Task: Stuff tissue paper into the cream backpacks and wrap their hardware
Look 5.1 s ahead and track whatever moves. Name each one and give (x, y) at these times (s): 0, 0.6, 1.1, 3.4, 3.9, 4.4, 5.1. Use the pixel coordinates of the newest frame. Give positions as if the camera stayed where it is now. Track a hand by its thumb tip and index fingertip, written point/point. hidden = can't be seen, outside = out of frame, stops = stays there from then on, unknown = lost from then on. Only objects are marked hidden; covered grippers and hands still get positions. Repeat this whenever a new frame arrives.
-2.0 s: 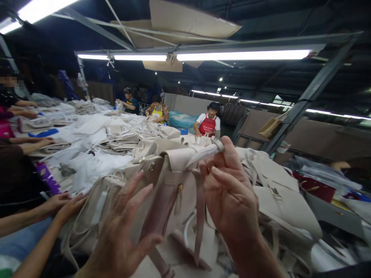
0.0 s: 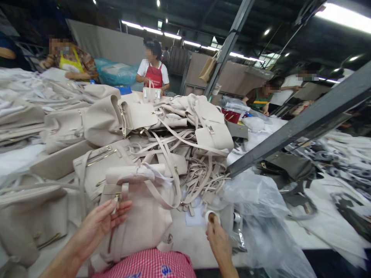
cream backpack with wrapped handle: (136, 212) (139, 210) (139, 208) hidden (133, 201) (135, 203) (139, 206)
right hand: (208, 223)/(207, 218) (212, 229)/(212, 224) (202, 228)/(199, 225) (215, 196)/(211, 189) (212, 196)/(209, 193) (213, 195)/(210, 196) unknown

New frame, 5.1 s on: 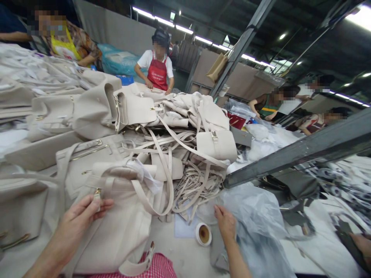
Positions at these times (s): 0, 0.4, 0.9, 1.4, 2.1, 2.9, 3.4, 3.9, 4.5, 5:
cream backpack with wrapped handle: (119, 220) (121, 220) (122, 226) (104, 228) (105, 229) (102, 230) (104, 228) (106, 225) (104, 221) (111, 212)
small piece of white tissue paper: hidden hidden (156, 244) (123, 240) (82, 235) (76, 247) (80, 239) (81, 245) (79, 240) (91, 232)
left hand: (108, 203)/(106, 203) (115, 199)/(117, 201) (108, 205)/(105, 213) (72, 238)/(71, 244) (78, 238)/(77, 242) (80, 240)/(80, 241) (80, 244)/(78, 244) (79, 239)/(82, 241) (90, 228)/(85, 239) (95, 229)/(97, 229)

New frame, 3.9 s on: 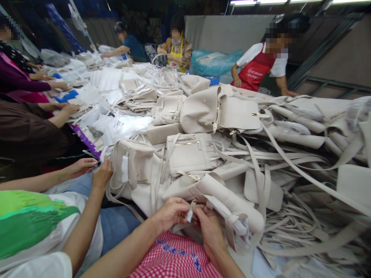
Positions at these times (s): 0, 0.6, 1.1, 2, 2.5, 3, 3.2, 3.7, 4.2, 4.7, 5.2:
cream backpack with wrapped handle: (209, 210) (208, 206) (211, 201) (212, 208) (212, 208) (214, 215) (214, 210) (208, 206) (212, 204) (213, 205) (211, 208)
small piece of white tissue paper: (191, 213) (190, 208) (197, 208) (197, 202) (197, 202) (193, 204) (194, 204) (191, 207) (191, 207) (191, 207) (190, 211)
left hand: (191, 208)/(189, 209) (197, 204)/(191, 209) (202, 208)/(199, 207) (201, 200)/(200, 202) (199, 200)/(200, 201) (199, 200)/(196, 206) (197, 205)/(192, 209) (193, 209)/(192, 215) (191, 210)/(197, 197) (192, 207)/(193, 204) (191, 214)/(193, 204)
right hand: (192, 206)/(191, 211) (195, 201)/(192, 207) (201, 200)/(199, 203) unknown

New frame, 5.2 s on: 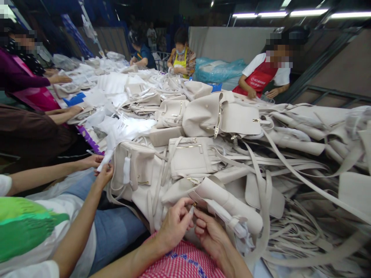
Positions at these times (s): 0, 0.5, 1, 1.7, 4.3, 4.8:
cream backpack with gold buckle: (258, 197) (258, 197) (258, 197) (258, 197) (258, 197) (232, 200)
left hand: (191, 215)/(193, 206) (193, 212)/(188, 208) (192, 215)/(195, 221) (194, 212)/(186, 212) (161, 130)/(158, 128) (223, 181)/(222, 176)
right hand: (193, 210)/(196, 207) (192, 207)/(195, 209) (196, 203)/(195, 208) (197, 203)/(190, 209) unknown

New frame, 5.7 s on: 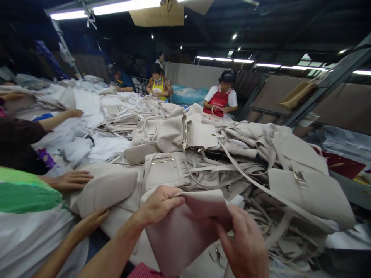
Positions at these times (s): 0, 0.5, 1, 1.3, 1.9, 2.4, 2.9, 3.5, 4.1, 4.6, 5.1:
cream backpack with gold buckle: (185, 228) (183, 226) (183, 216) (187, 219) (192, 229) (196, 231) (205, 236) (215, 249) (244, 269) (228, 246) (218, 242)
left hand: (184, 200)/(181, 208) (186, 194)/(181, 202) (185, 193)/(184, 192) (185, 212)/(189, 212) (195, 227)/(196, 231) (188, 270)/(180, 273) (201, 229)/(206, 233) (207, 208)/(207, 213) (218, 275)/outside (223, 266)/(211, 256) (221, 270)/(205, 241)
right hand: (216, 217)/(219, 205) (209, 214)/(212, 223) (202, 211)/(202, 211) (202, 215)/(201, 211) (203, 224)/(204, 223) (207, 223)/(206, 221) (195, 240)/(189, 232) outside outside/(249, 254) (244, 256)/(242, 238) (232, 258)/(228, 237)

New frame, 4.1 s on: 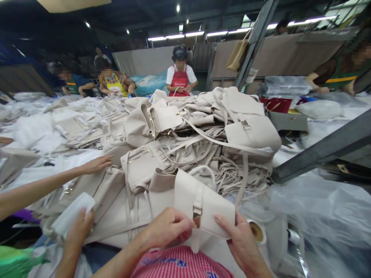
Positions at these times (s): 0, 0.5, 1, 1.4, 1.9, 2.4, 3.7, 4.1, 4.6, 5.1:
cream backpack with gold buckle: (191, 208) (186, 201) (182, 203) (183, 203) (183, 205) (185, 203) (185, 202) (185, 202) (183, 203) (180, 198)
left hand: (191, 224)/(188, 239) (192, 216)/(185, 214) (195, 219)/(180, 205) (187, 220)/(179, 208) (193, 225)/(181, 214) (192, 223)/(182, 214) (181, 218)/(181, 219) (182, 219)/(177, 223) (191, 216)/(186, 220) (190, 218)/(191, 233)
right hand: (217, 213)/(217, 198) (207, 201)/(209, 189) (199, 206)/(201, 193) (198, 210)/(201, 196) (199, 208)/(201, 197) (200, 207)/(201, 196) (201, 207)/(201, 198) (199, 208)/(202, 199) (195, 210)/(196, 199) (194, 209)/(194, 202)

